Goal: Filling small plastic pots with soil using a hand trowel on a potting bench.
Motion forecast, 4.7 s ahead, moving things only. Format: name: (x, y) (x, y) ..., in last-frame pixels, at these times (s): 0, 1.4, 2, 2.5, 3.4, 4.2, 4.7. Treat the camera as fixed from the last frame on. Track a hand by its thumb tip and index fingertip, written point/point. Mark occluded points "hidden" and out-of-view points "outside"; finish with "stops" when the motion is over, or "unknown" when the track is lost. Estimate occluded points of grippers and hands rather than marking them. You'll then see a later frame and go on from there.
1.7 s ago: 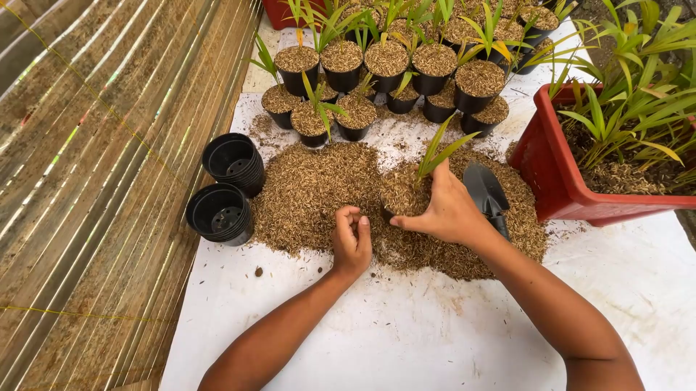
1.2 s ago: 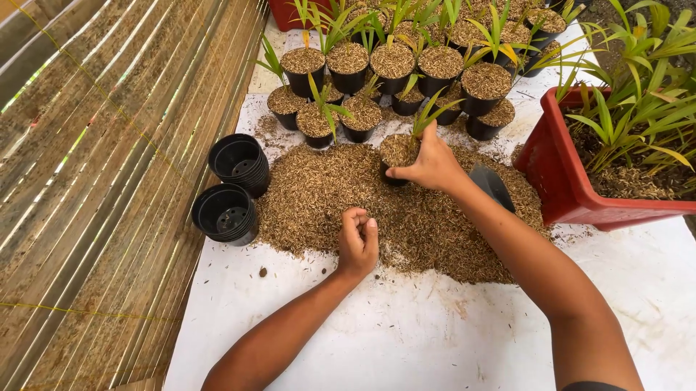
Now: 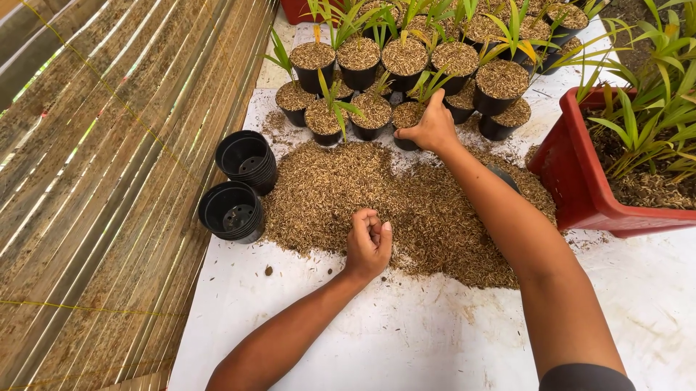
small black pot with soil and seedling: (409, 124) (426, 122) stops
black hand trowel: (506, 179) (506, 179) (550, 193) (508, 185) (482, 156) (548, 264) (553, 281)
left hand: (386, 225)/(379, 215) (390, 227)/(382, 218) (392, 227)/(385, 218) (394, 228)/(386, 219) stops
right hand: (393, 137)/(433, 98) (454, 177)/(469, 153) (547, 214)/(560, 210) (506, 190)/(514, 191) (493, 171)/(501, 161) (560, 276)/(558, 264) (557, 292)/(557, 284)

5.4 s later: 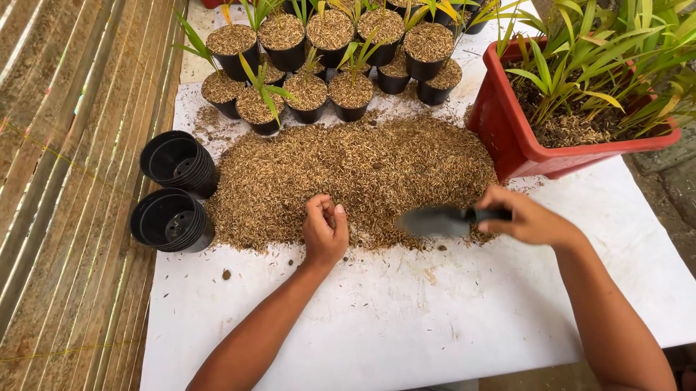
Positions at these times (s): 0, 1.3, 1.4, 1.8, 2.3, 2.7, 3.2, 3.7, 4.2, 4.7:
black hand trowel: (452, 220) (516, 220) (512, 212) (452, 187) (442, 183) (399, 159) (399, 170) (398, 165) (387, 218) (389, 260)
left hand: (338, 207)/(331, 200) (312, 206)/(309, 201) (303, 209)/(298, 203) (283, 220)/(279, 217) (315, 209)/(308, 202) (322, 213)/(319, 205) (325, 212)/(322, 205) (320, 212)/(319, 205) (301, 209)/(300, 199) (301, 204)/(298, 198)
right hand: (479, 226)/(477, 217) (541, 215)/(526, 207) (539, 206)/(524, 198) (473, 180)/(462, 165) (465, 191)/(461, 171) (426, 163)/(423, 146) (425, 183)/(424, 169) (420, 176)/(419, 162) (422, 214)/(412, 205) (428, 263)/(419, 256)

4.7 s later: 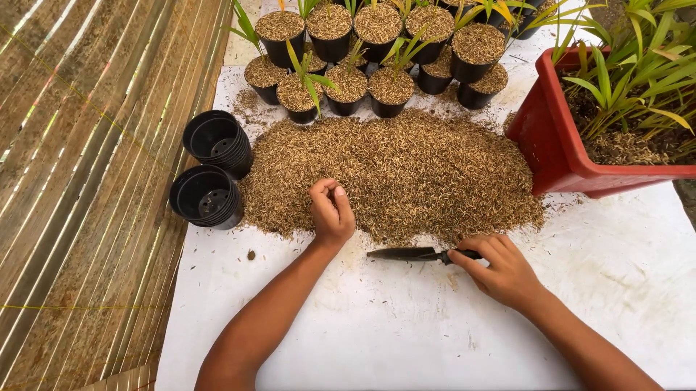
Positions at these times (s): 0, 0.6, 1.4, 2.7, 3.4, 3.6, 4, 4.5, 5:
black hand trowel: (422, 254) (439, 190) (413, 211) (456, 186) (426, 254) (447, 224) (461, 179) (438, 209) (414, 205)
right hand: (462, 262)/(453, 254) (463, 222)/(467, 210) (444, 225)/(436, 219) (481, 214)/(481, 204) (457, 276)/(452, 267) (477, 243)/(473, 236) (488, 200)/(487, 191) (478, 223)/(470, 217) (447, 221)/(436, 217)

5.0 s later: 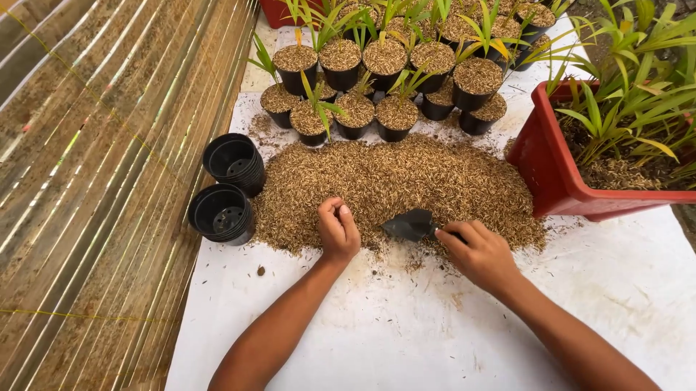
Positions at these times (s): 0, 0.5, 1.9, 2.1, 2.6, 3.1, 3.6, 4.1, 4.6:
black hand trowel: (419, 226) (384, 180) (404, 218) (418, 237) (454, 166) (444, 173) (439, 173) (445, 184) (443, 179)
left hand: (344, 208)/(344, 203) (343, 208)/(342, 202) (283, 164)/(286, 162) (301, 166)/(305, 165) (308, 166)/(307, 165) (315, 170)/(313, 167) (332, 176)/(325, 160) (270, 168)/(255, 152) (253, 182)/(253, 180)
right hand: (450, 242)/(440, 238) (414, 192)/(408, 182) (433, 225)/(423, 213) (449, 250)/(440, 239) (489, 182)/(486, 175) (480, 179)/(476, 174) (466, 183)/(458, 171) (474, 198)/(465, 182) (472, 196)/(464, 178)

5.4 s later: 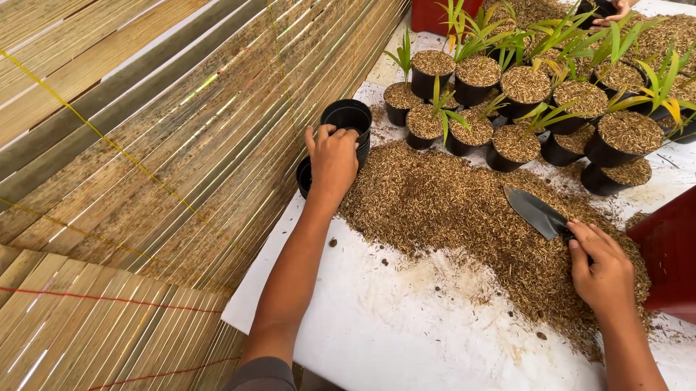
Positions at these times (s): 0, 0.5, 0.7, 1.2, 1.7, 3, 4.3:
black hand trowel: (544, 216) (546, 217) (546, 218) (562, 210) (563, 212) (481, 194) (594, 255)
small black plastic pot: (346, 123) (366, 116) (394, 129) (485, 182) (497, 253) (488, 243) (487, 239)
left hand: (354, 153)/(358, 140) (371, 151)/(376, 137) (393, 161)/(400, 153) (471, 211)/(476, 212) (480, 274)/(481, 276) (491, 272)/(467, 237) (485, 267)/(470, 220)
right hand: (575, 244)/(571, 224) (575, 244)/(572, 223) (577, 245)/(575, 224) (591, 234)/(587, 216) (591, 236)/(588, 219) (509, 209)/(502, 198) (628, 272)/(634, 281)

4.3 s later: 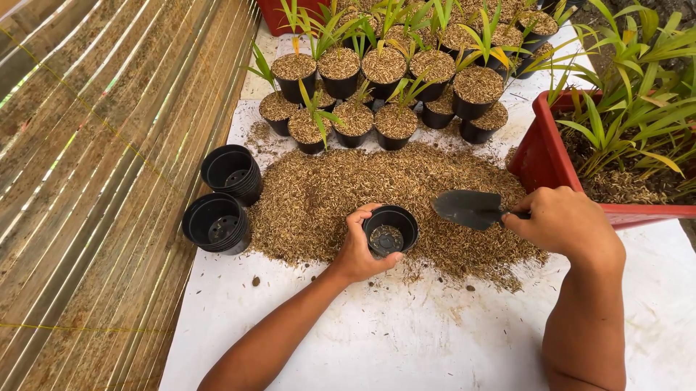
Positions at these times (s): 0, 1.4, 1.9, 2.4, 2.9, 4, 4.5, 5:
black hand trowel: (481, 211) (460, 199) (473, 201) (447, 197) (448, 193) (458, 192) (438, 192) (444, 189)
right hand: (508, 217)/(516, 221) (486, 206)/(494, 214) (502, 209)/(506, 205) (473, 201)/(477, 202) (481, 198)/(476, 195) (480, 203)/(487, 199) (465, 198)/(466, 197) (474, 195)/(469, 191)

